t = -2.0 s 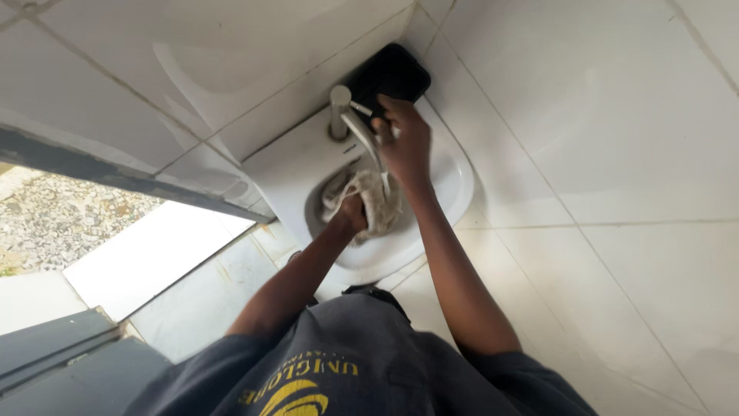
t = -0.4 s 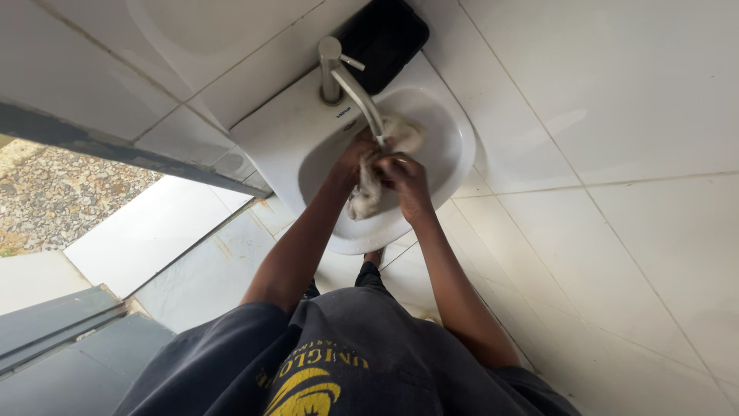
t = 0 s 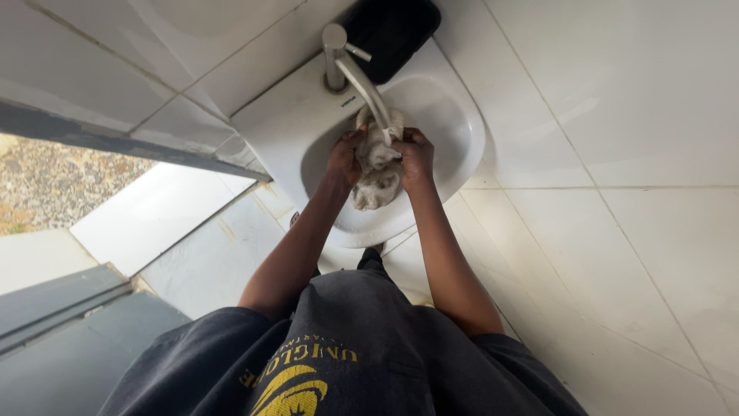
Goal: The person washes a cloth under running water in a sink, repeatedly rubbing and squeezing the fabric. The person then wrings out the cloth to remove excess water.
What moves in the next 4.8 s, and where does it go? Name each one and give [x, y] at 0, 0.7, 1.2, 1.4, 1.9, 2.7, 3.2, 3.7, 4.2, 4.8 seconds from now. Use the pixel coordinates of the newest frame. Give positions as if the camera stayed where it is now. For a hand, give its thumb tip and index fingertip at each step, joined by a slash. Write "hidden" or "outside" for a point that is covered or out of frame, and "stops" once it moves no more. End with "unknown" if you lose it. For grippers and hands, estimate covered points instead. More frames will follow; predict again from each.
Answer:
off-white cloth: [378, 165] [379, 174] [383, 157] [380, 162] [391, 174] [381, 166] [398, 168] [384, 182] [374, 180] [365, 159]
left hand: [363, 134]/[369, 129] [371, 140]/[372, 137] [359, 124]/[356, 117] [361, 130]/[364, 128] [377, 141]/[381, 153] [345, 112]/[364, 116] [371, 143]/[372, 148] [370, 141]/[370, 148] [395, 161]/[390, 156] [330, 130]/[341, 126]
right hand: [390, 140]/[396, 130] [403, 153]/[409, 127] [432, 128]/[427, 123] [401, 118]/[396, 113] [391, 125]/[396, 140] [400, 133]/[401, 133] [367, 131]/[374, 144] [380, 138]/[391, 138] [380, 119]/[387, 131] [416, 137]/[409, 126]

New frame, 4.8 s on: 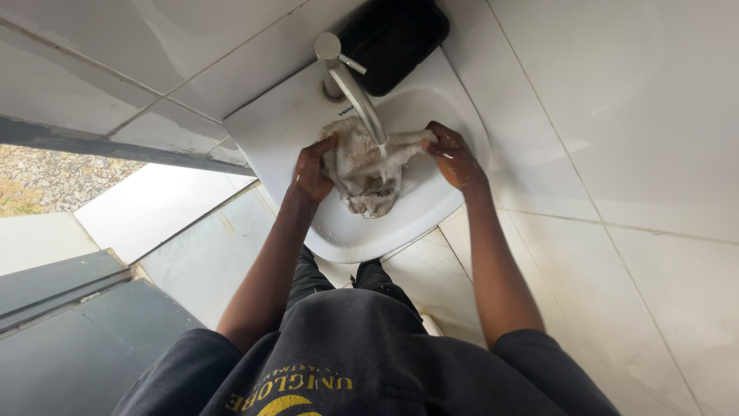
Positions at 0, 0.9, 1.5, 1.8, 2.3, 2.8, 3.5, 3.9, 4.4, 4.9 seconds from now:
off-white cloth: [368, 168] [349, 174] [368, 183] [368, 180] [367, 179] [358, 166] [369, 178] [369, 175] [372, 164] [363, 160]
left hand: [334, 137]/[346, 132] [357, 139]/[365, 142] [359, 131]/[363, 133] [357, 138]/[359, 136] [374, 158]/[370, 133] [341, 136]/[336, 130] [358, 135]/[359, 136] [364, 128]/[359, 132] [370, 147]/[373, 132] [362, 152]/[363, 140]
right hand: [422, 148]/[416, 135] [366, 140]/[374, 150] [377, 125]/[371, 150] [373, 125]/[372, 146] [371, 119]/[372, 118] [384, 148]/[389, 136] [373, 124]/[376, 143] [378, 116]/[373, 135] [391, 97]/[388, 122] [385, 168]/[377, 145]

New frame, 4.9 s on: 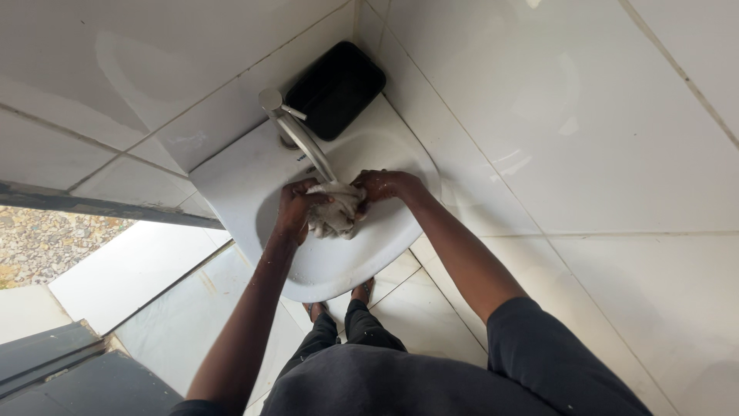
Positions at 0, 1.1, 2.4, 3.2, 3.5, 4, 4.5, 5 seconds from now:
off-white cloth: [335, 209] [331, 226] [349, 213] [339, 209] [333, 194] [332, 227] [334, 216] [334, 203]
left hand: [330, 203]/[330, 192] [320, 171]/[327, 184] [338, 212]/[333, 187] [327, 182]/[332, 179] [311, 188]/[328, 182] [320, 183]/[331, 178] [334, 195]/[323, 184] [297, 185]/[297, 176]
right hand: [358, 214]/[349, 195] [328, 184]/[332, 190] [342, 157]/[343, 162] [358, 163]/[350, 163] [318, 193]/[320, 197] [317, 190]/[322, 193] [341, 185]/[334, 181] [370, 178]/[366, 180]

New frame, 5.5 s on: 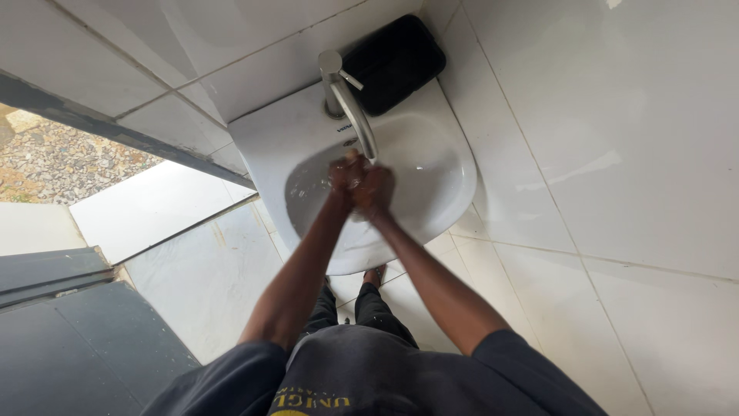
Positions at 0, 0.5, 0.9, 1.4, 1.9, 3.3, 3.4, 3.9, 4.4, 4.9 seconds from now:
off-white cloth: [357, 199] [375, 196] [363, 193] [365, 172] [371, 175] [369, 182] [368, 184] [373, 189] [374, 190] [364, 182]
left hand: [360, 159]/[365, 160] [369, 161]/[376, 160] [366, 182]/[364, 168] [327, 146]/[334, 146] [358, 144]/[361, 149] [351, 170]/[353, 161] [350, 168]/[357, 165] [352, 153]/[365, 162] [371, 162]/[375, 158] [349, 142]/[355, 147]
right hand: [355, 159]/[358, 162] [363, 154]/[370, 161] [372, 179]/[366, 160] [421, 149]/[409, 145] [361, 164]/[374, 166] [396, 153]/[395, 145] [386, 152]/[383, 144] [356, 152]/[366, 162] [372, 141]/[379, 149] [380, 192]/[378, 167]

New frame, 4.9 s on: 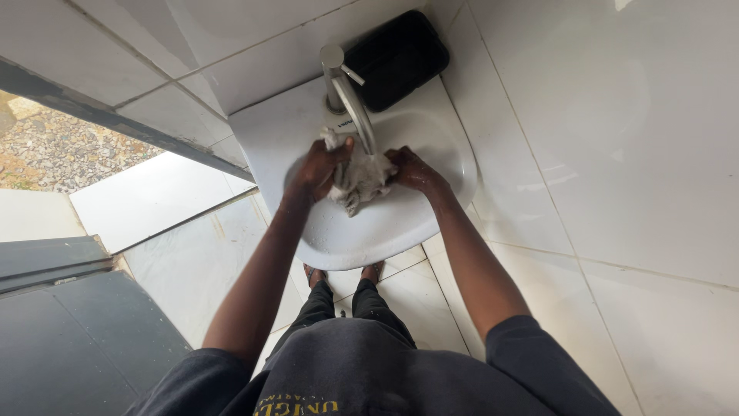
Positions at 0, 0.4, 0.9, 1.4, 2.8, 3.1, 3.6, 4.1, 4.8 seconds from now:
off-white cloth: [361, 177] [355, 170] [364, 173] [365, 172] [348, 166] [364, 189] [369, 188] [367, 201] [357, 181]
left hand: [347, 137]/[353, 141] [337, 137]/[336, 145] [357, 154]/[361, 161] [356, 149]/[362, 148] [310, 148]/[316, 143] [347, 162]/[352, 163] [359, 161]/[365, 162] [366, 185]/[364, 177] [340, 152]/[344, 148]
right hand: [377, 187]/[377, 162] [394, 173]/[398, 153] [374, 161]/[379, 154] [357, 150]/[366, 161] [420, 149]/[413, 137] [368, 160]/[375, 155] [363, 142]/[369, 145] [375, 145]/[382, 153] [389, 156]/[391, 151]

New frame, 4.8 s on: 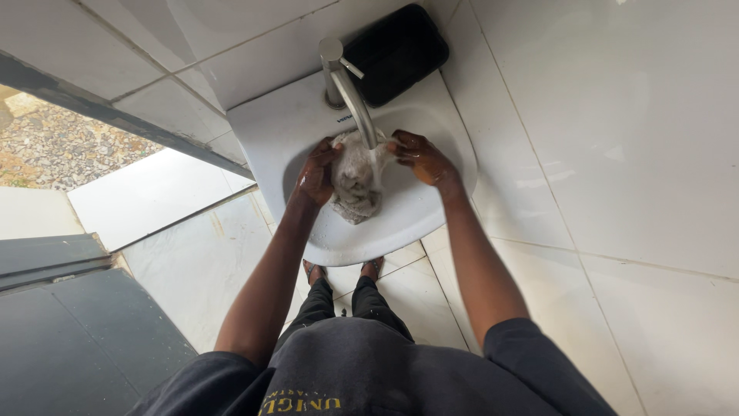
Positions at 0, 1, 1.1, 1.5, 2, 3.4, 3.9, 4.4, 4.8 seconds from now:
off-white cloth: [358, 176] [365, 187] [368, 191] [357, 184] [370, 179] [373, 190] [358, 195] [358, 187] [347, 177]
left hand: [341, 147]/[345, 143] [354, 143]/[366, 142] [367, 151]/[372, 145] [360, 149]/[352, 128] [354, 155]/[359, 153] [357, 154]/[373, 154] [370, 169]/[372, 159] [363, 157]/[362, 153] [339, 117]/[343, 113]
right hand: [391, 151]/[392, 146] [365, 143]/[367, 151] [382, 131]/[383, 141] [379, 176]/[379, 146] [400, 140]/[397, 142] [379, 136]/[375, 148] [378, 117]/[376, 141] [379, 144]/[379, 122] [366, 182]/[368, 167]

